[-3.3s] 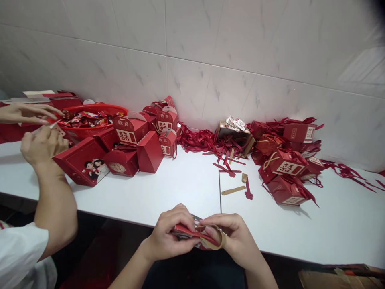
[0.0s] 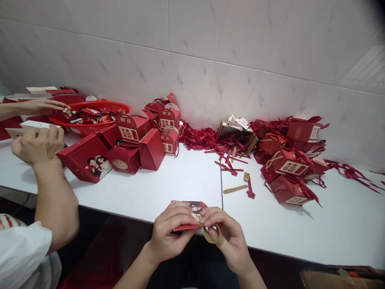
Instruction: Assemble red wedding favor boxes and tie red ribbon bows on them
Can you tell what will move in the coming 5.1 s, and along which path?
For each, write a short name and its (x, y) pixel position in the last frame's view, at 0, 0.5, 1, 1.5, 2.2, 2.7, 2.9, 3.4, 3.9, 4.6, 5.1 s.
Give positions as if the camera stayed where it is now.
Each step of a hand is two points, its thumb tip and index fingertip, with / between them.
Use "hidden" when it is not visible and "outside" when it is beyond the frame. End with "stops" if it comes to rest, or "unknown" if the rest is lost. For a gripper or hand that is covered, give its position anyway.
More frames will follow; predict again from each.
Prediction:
red favor box with couple picture and red flap: (192, 217) (200, 225) (262, 165) (296, 115) stops
square shiny red box with cord handles: (125, 158) (125, 158) (125, 158) (125, 158) (128, 160) (184, 192) (201, 196) (200, 195) (205, 196) (206, 196) (208, 194)
red satin ribbon: hidden hidden hidden hidden hidden hidden (229, 162) (257, 154) (254, 189) (250, 190) (253, 192)
left hand: (197, 225)/(201, 223) (200, 225)/(201, 227) (199, 206)/(196, 185) (160, 182)/(149, 172) (133, 165)/(122, 161) (176, 205)/(178, 191) (191, 212)/(194, 194) (191, 209)/(192, 189) (201, 199)/(206, 186) (204, 192)/(209, 189) (204, 191)/(206, 193)
right hand: (211, 229)/(206, 229) (217, 236)/(215, 212) (295, 167)/(289, 168) (223, 202)/(223, 191) (224, 204)/(219, 201) (224, 191)/(222, 191) (233, 164)/(233, 165) (279, 145)/(270, 145) (273, 175)/(259, 177) (221, 187)/(221, 187) (214, 192)/(211, 189)

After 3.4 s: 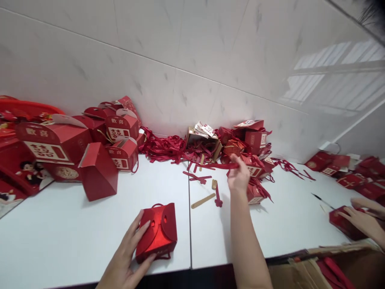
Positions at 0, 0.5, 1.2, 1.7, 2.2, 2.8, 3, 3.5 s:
square shiny red box with cord handles: (157, 233) (159, 238) (162, 235) (164, 233) (159, 236) (160, 237) (158, 240) (151, 247)
red satin ribbon: (221, 166) (218, 212) (214, 212) (218, 213) (210, 206) (196, 239) (190, 253) (156, 217)
left hand: (149, 250)/(150, 222) (160, 236)/(168, 215) (164, 224)/(172, 218) (164, 222)/(167, 224) (154, 232)/(158, 227) (146, 231)/(143, 229) (140, 230)/(135, 230) (141, 236)/(136, 232)
right hand: (239, 157)/(232, 157) (234, 194)/(222, 196) (184, 214)/(184, 214) (177, 221)/(173, 218) (184, 219)/(179, 219) unknown

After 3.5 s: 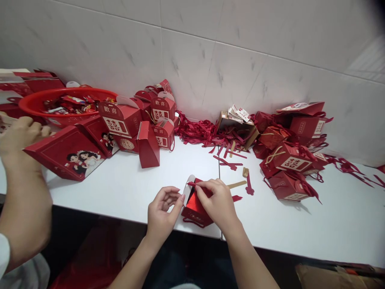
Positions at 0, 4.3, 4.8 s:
red satin ribbon: (194, 185) (201, 194) (203, 193)
left hand: (184, 197)/(178, 193) (143, 189)/(140, 190) (177, 177)/(185, 174)
right hand: (198, 187)/(192, 187) (236, 239)/(225, 237) (237, 187)/(229, 186)

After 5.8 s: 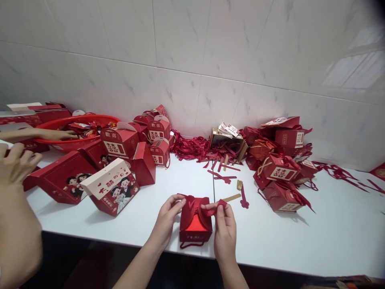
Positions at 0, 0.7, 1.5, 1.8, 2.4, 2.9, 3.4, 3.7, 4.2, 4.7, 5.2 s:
red satin ribbon: (197, 206) (204, 206) (202, 209) (198, 208) (194, 209) (192, 215) (203, 176) (197, 185) (195, 188) (192, 212) (195, 210)
left hand: (184, 200)/(186, 200) (190, 180)/(199, 195) (200, 194)/(201, 193) (169, 185)/(176, 183) (142, 190)/(144, 190) (172, 164)/(177, 164) (203, 178)/(201, 190) (197, 187)/(195, 197) (178, 190)/(181, 195) (144, 215)/(143, 215) (184, 207)/(179, 212)
right hand: (220, 206)/(210, 207) (226, 204)/(225, 201) (229, 203)/(228, 202) (244, 206)/(243, 204) (243, 202)/(242, 201) (237, 174)/(237, 177) (202, 179)/(200, 178) (203, 180)/(193, 181) (219, 191)/(210, 183) (245, 206)/(249, 195) (209, 210)/(211, 198)

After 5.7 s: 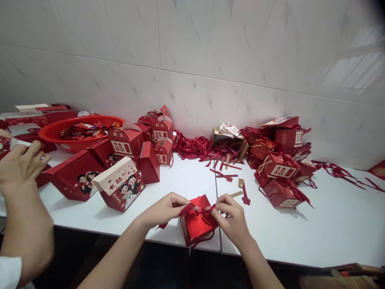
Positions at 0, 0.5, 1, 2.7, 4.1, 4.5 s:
square shiny red box with cord handles: (198, 221) (199, 230) (197, 227) (287, 137) stops
red favor box with couple picture and cream flap: (120, 184) (120, 184) (120, 184) hidden (193, 227) (193, 227)
left hand: (194, 208)/(197, 219) (194, 218)/(206, 216) (184, 211)/(189, 213) unknown
right hand: (213, 206)/(212, 216) (202, 219)/(202, 223) (215, 219)/(216, 222) (259, 183)/(267, 169) (242, 175)/(239, 178) (238, 176)/(239, 175)

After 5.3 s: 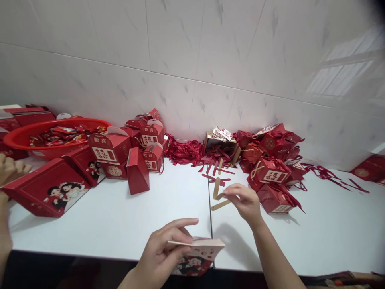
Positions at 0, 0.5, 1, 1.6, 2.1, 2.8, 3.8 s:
red favor box with couple picture and cream flap: (196, 255) (214, 265) (183, 233) (187, 238) (188, 238) (197, 231) (198, 246)
tan handle strap: (217, 191) (202, 224) (236, 236) (183, 248) (188, 244) (164, 243) (178, 261)
left hand: (187, 243)/(190, 249) (207, 278)/(212, 282) (179, 220)/(182, 221) (185, 226)/(187, 227) (184, 228)/(188, 227) (171, 241)/(166, 245) (184, 248)/(193, 245)
right hand: (225, 194)/(223, 193) (221, 245)/(216, 248) (250, 238)/(246, 239) (194, 230)/(189, 230) (195, 225)/(189, 226) (198, 234)/(209, 233) (194, 256)/(204, 255)

